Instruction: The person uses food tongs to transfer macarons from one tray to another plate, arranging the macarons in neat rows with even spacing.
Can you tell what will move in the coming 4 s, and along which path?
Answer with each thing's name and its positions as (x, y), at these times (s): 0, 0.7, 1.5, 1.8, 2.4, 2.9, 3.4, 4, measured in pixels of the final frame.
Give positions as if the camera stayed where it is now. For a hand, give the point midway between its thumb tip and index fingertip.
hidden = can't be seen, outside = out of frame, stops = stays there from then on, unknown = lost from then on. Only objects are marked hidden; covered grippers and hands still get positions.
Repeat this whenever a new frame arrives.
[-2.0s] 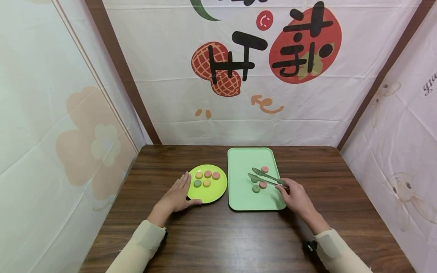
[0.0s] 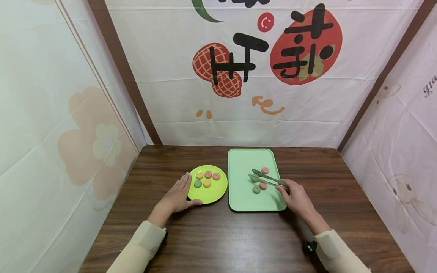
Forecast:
metal food tongs: (268, 179) (263, 178) (254, 178) (251, 178) (244, 179) (239, 180) (235, 182) (231, 184)
green macaron: (255, 178) (249, 178) (240, 177) (237, 176) (230, 177) (224, 178) (220, 181) (216, 184)
right hand: (268, 185) (263, 183) (254, 184) (252, 185) (244, 185) (238, 185) (234, 186) (231, 187)

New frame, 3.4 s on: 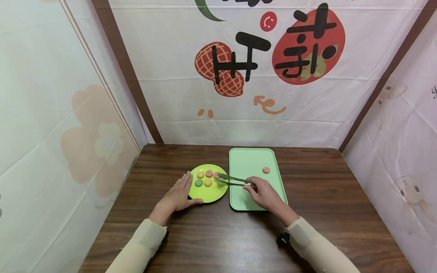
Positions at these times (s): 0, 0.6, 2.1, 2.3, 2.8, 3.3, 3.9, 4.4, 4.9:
metal food tongs: (236, 181) (232, 183) (231, 182) (231, 182) (233, 180) (241, 179) (251, 177) (258, 176) (263, 176)
right hand: (235, 185) (232, 186) (230, 185) (230, 185) (233, 184) (241, 182) (251, 183) (257, 182) (263, 181)

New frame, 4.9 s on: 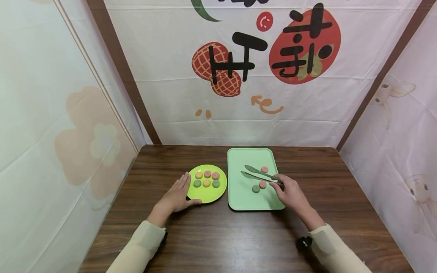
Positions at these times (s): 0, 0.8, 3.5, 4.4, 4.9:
metal food tongs: (262, 175) (269, 173) (278, 171) (269, 172) (263, 173)
pink macaron: (264, 169) (264, 169) (265, 169) (255, 170) (249, 171)
right hand: (261, 181) (268, 178) (276, 177) (268, 178) (262, 179)

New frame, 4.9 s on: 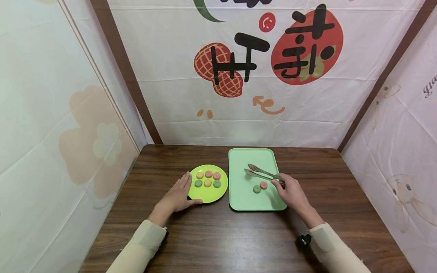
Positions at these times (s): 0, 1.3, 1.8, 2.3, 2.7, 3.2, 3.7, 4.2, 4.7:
metal food tongs: (264, 174) (250, 178) (243, 179) (236, 181) (231, 182) (224, 185) (218, 188) (213, 189) (212, 189)
pink macaron: (251, 171) (236, 176) (228, 177) (222, 178) (217, 180) (210, 183) (203, 187) (199, 189) (197, 190)
right hand: (264, 180) (249, 184) (242, 184) (237, 186) (232, 187) (225, 188) (218, 191) (214, 192) (212, 193)

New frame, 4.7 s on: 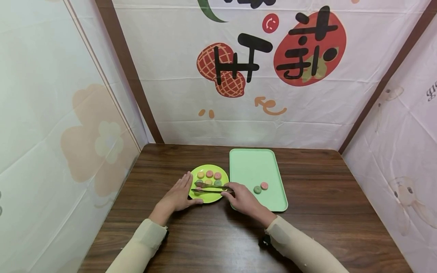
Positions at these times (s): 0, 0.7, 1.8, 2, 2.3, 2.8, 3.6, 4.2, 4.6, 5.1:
metal food tongs: (212, 189) (212, 189) (220, 186) (223, 184) (228, 183) (238, 180) (251, 178) (258, 180) (262, 183) (267, 186)
right hand: (213, 193) (212, 193) (220, 189) (224, 188) (229, 187) (238, 186) (251, 184) (258, 186) (263, 189) (268, 192)

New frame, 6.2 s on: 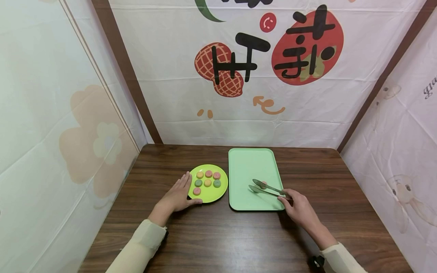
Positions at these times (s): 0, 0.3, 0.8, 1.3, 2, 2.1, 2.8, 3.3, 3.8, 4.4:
metal food tongs: (269, 190) (269, 190) (267, 189) (262, 187) (254, 184) (253, 184) (247, 184) (243, 183) (239, 184) (233, 185)
green macaron: (256, 189) (256, 188) (253, 187) (248, 186) (240, 183) (239, 183) (234, 182) (229, 182) (226, 183) (219, 183)
right hand: (270, 195) (270, 195) (268, 194) (263, 192) (254, 189) (253, 188) (248, 188) (244, 189) (241, 189) (234, 189)

